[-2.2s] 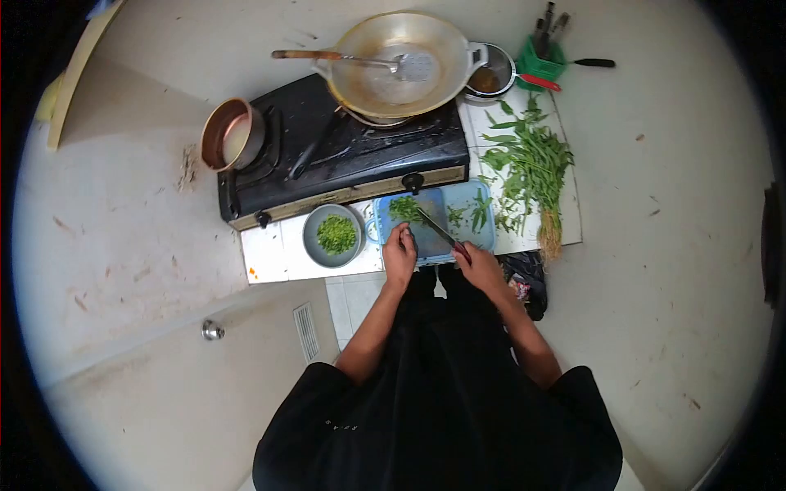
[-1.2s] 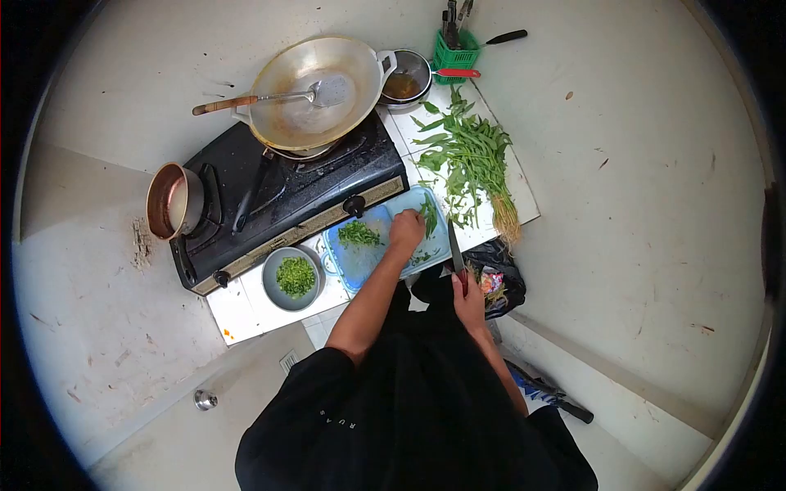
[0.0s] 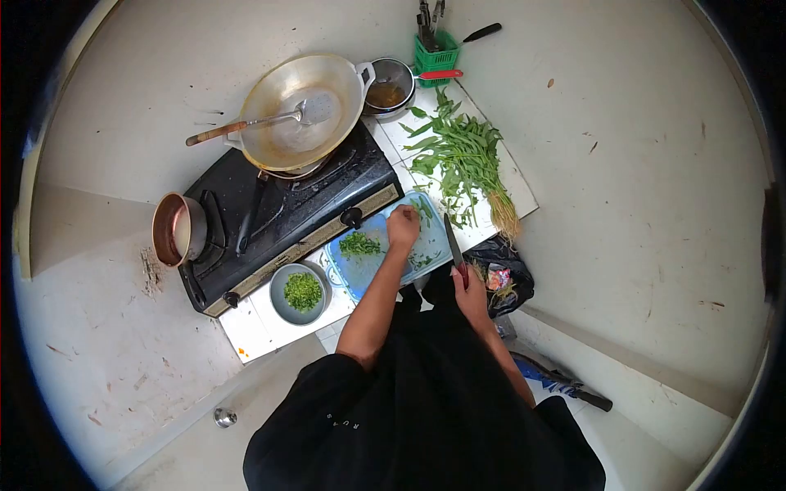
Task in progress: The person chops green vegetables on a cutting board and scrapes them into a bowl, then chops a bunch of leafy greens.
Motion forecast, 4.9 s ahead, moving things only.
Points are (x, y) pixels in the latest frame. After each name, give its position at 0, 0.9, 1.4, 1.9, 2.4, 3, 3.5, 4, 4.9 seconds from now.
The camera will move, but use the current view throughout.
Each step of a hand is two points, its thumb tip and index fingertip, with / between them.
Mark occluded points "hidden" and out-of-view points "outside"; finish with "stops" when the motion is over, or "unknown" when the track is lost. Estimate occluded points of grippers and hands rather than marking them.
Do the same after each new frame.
kitchen knife with dark red handle: (456, 249) (458, 252) (461, 258) (459, 257) (446, 254) (445, 255) (456, 262) (458, 260) (435, 257)
small handful of green stems and leaves: (420, 211) (420, 206) (420, 200) (418, 211) (380, 257) hidden hidden hidden (379, 258)
left hand: (414, 207)/(412, 206) (428, 206)/(415, 210) (426, 201)/(417, 202) (420, 207)/(416, 204) (381, 257)/(378, 251) (411, 222)/(403, 219) (419, 201)/(418, 200) (420, 193)/(419, 193) (376, 258)/(371, 252)
right hand: (455, 267)/(460, 270) (457, 272)/(463, 275) (460, 276)/(465, 277) (459, 276)/(465, 278) (449, 271)/(456, 276) (448, 272)/(454, 275) (459, 279)/(462, 281) (460, 277)/(465, 282) (440, 275)/(448, 278)

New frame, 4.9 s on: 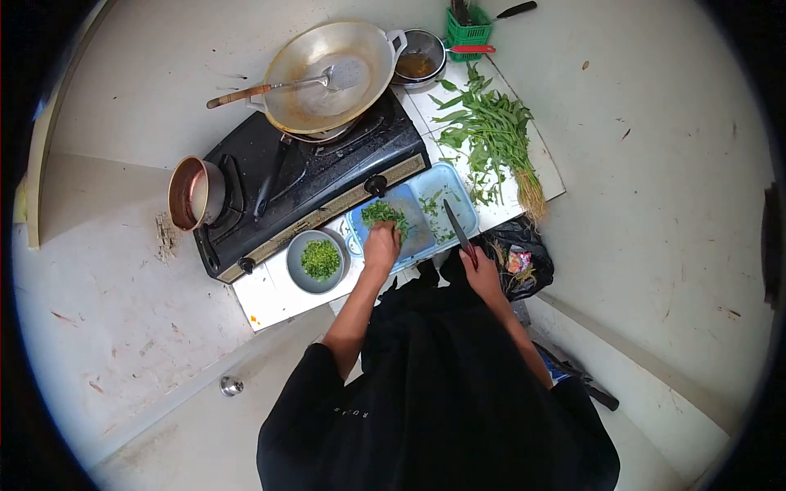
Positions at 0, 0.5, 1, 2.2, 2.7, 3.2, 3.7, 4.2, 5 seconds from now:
kitchen knife with dark red handle: (459, 232) (456, 232) (445, 233) (434, 242) (428, 247) (425, 250) (426, 248) (430, 242) (419, 254)
right hand: (463, 251)/(471, 254) (459, 249)/(467, 253) (451, 251)/(458, 252) (443, 258)/(454, 258) (437, 262)/(447, 260) (435, 264)/(446, 264) (437, 264)/(448, 263) (439, 260)/(450, 259) (430, 265)/(442, 262)

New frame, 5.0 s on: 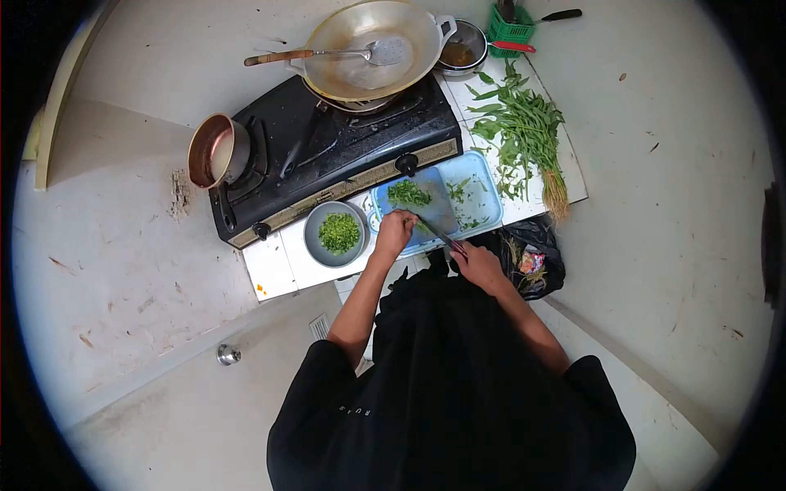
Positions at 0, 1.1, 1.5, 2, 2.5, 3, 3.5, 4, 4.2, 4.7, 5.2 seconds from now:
kitchen knife with dark red handle: (442, 238) (454, 230) (458, 231) (439, 230) (436, 233) (435, 233) (433, 233) (431, 228) (431, 231) (426, 222) (428, 228)
right hand: (452, 250)/(464, 249) (460, 246)/(468, 249) (462, 246)/(471, 250) (448, 248)/(457, 246) (446, 249)/(456, 247) (446, 249)/(456, 249) (444, 249)/(454, 248) (442, 246)/(452, 246) (441, 248)/(451, 248) (436, 236)/(447, 236) (440, 245)/(451, 245)

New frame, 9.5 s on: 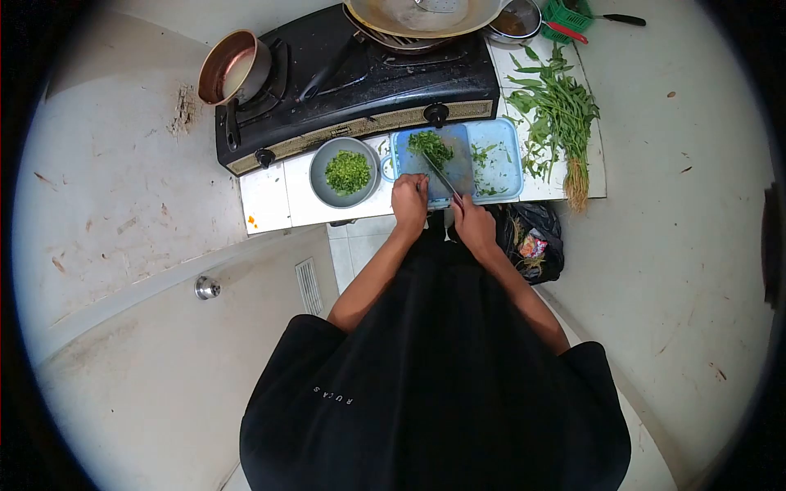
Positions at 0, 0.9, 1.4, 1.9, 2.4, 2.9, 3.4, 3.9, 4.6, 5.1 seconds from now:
kitchen knife with dark red handle: (443, 179) (444, 192) (442, 183) (443, 193) (442, 195) (440, 187) (434, 185) (471, 164) (455, 160) (476, 162)
left hand: (425, 177)/(422, 175) (426, 178)/(425, 175) (423, 176)/(421, 175) (424, 178)/(423, 176) (422, 178)/(420, 178) (420, 180)/(419, 178) (420, 179)/(420, 176) (417, 153)/(409, 137) (426, 147)/(423, 129) (421, 145)/(422, 131)
right hand: (453, 200)/(464, 201) (453, 210)/(463, 208) (452, 203)/(462, 203) (453, 210)/(463, 209) (450, 214)/(460, 211) (449, 205)/(458, 203) (445, 203)/(456, 201) (476, 184)/(486, 185) (467, 173)/(476, 172) (489, 179)/(498, 182)

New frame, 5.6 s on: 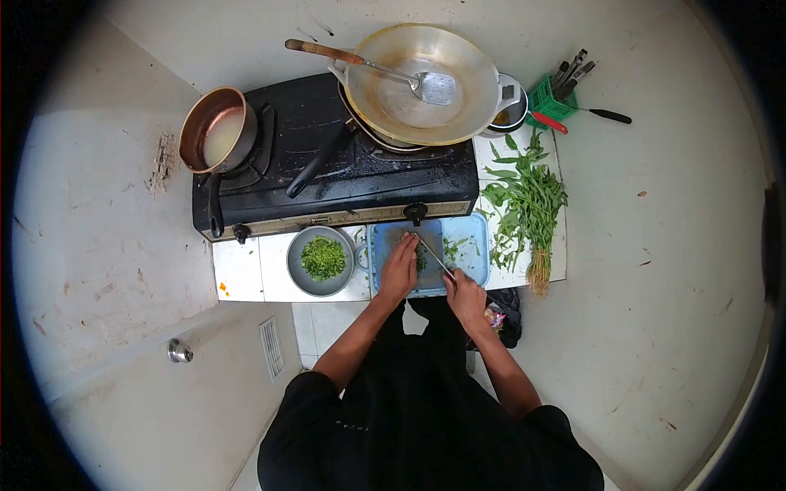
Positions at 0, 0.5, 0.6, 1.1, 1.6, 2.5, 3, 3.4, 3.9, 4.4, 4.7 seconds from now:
kitchen knife with dark red handle: (438, 260) (435, 273) (433, 275) (428, 279) (445, 276) (450, 269) (448, 261) (449, 264) (427, 268) (447, 252) (438, 255)
pile of chopped greens: (420, 259) (422, 262) (420, 262) (422, 261) (425, 260) (401, 243) (327, 264) (331, 269) stops
left hand: (414, 251)/(416, 236) (418, 256)/(417, 237) (417, 256)/(417, 236) (418, 258)/(416, 239) (427, 265)/(426, 244) (395, 225)/(399, 212) (325, 249)/(323, 233) (314, 252)/(309, 247) (389, 273)/(392, 263) (390, 266)/(391, 255) (388, 268)/(390, 257)
right hand: (448, 276)/(457, 276) (442, 288)/(449, 289) (437, 290)/(445, 291) (430, 299)/(436, 298) (440, 296)/(443, 298) (446, 288)/(450, 287) (443, 282)/(448, 280) (450, 285)/(458, 284) (434, 290)/(443, 290) (454, 270)/(464, 262) (449, 275)/(455, 264)

